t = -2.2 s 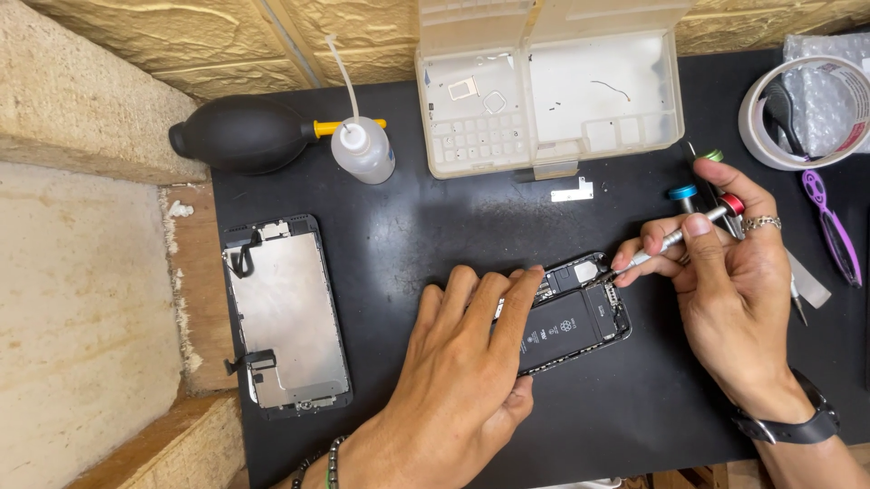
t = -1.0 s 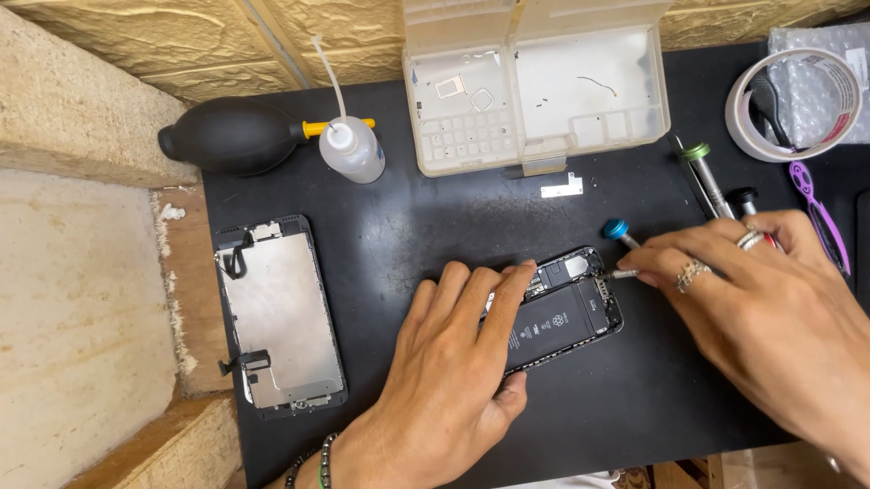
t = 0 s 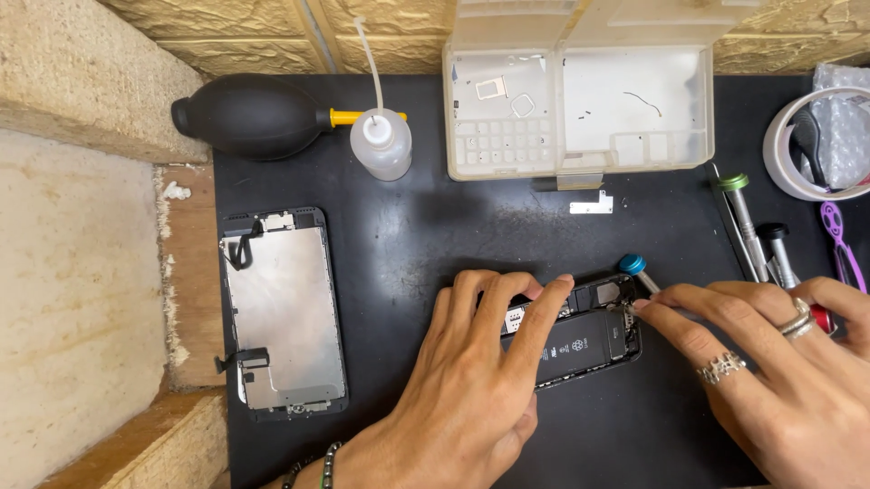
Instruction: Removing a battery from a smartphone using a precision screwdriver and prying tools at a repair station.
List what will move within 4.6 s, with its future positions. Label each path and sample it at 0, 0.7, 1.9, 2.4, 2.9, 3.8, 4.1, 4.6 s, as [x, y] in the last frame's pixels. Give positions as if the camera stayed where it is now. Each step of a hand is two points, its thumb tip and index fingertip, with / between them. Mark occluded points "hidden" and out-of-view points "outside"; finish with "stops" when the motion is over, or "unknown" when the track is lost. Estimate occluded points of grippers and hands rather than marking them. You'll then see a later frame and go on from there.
red-capped precision screwdriver: [727, 312] [713, 342] [708, 306] [677, 335] [660, 348] [633, 249] [623, 237] [636, 259]
left hand: [507, 387]/[563, 283] [502, 363]/[577, 290] [498, 385]/[568, 285] [507, 391]/[566, 285] [511, 388]/[567, 287] [505, 387]/[567, 278] [503, 390]/[569, 277] [508, 383]/[564, 272]
right hand: [700, 337]/[645, 298] outside/[637, 317] [693, 339]/[626, 295] [633, 352]/[593, 310] [622, 366]/[583, 309] [592, 295]/[580, 282] [586, 297]/[565, 280] [592, 302]/[580, 288]

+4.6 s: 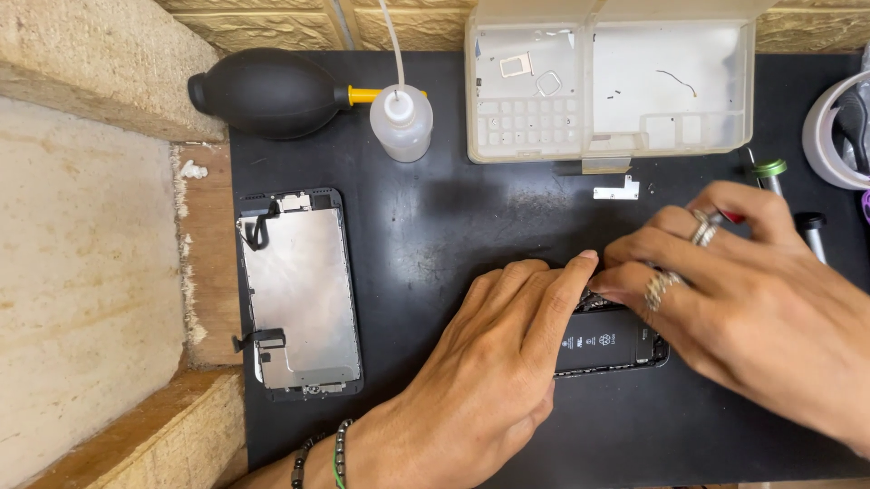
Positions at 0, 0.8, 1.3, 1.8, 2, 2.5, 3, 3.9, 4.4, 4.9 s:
red-capped precision screwdriver: [666, 251] [650, 226] [652, 228] [645, 241] [647, 242] [714, 223] [788, 271] [724, 272] stops
left hand: [525, 376]/[589, 263] [523, 381]/[593, 272] [524, 373]/[599, 283] [538, 375]/[558, 310] [538, 372]/[558, 305] [513, 389]/[548, 322] [553, 365]/[556, 324] [538, 375]/[558, 323] [533, 352]/[554, 324] [529, 319]/[554, 315]
right hand: [616, 296]/[603, 281] [609, 300]/[589, 291] [619, 299]/[600, 288] [617, 301]/[598, 297] [617, 301]/[600, 303] [653, 274]/[629, 257] [782, 266]/[792, 252] [629, 346]/[648, 320] [622, 360]/[650, 316] [622, 361]/[648, 320]

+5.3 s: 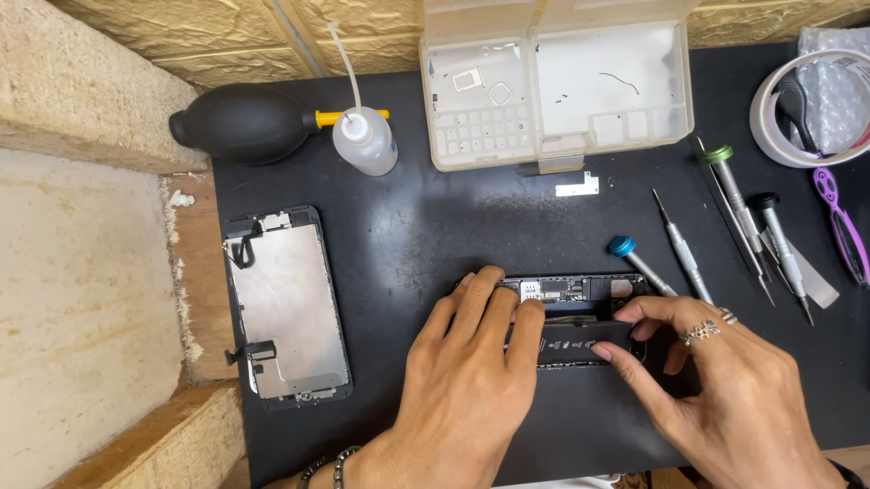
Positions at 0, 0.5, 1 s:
left hand: [510, 360]/[528, 312] [505, 387]/[521, 299] [508, 377]/[504, 349]
right hand: [604, 354]/[626, 315] [600, 366]/[613, 312] [603, 372]/[622, 344]

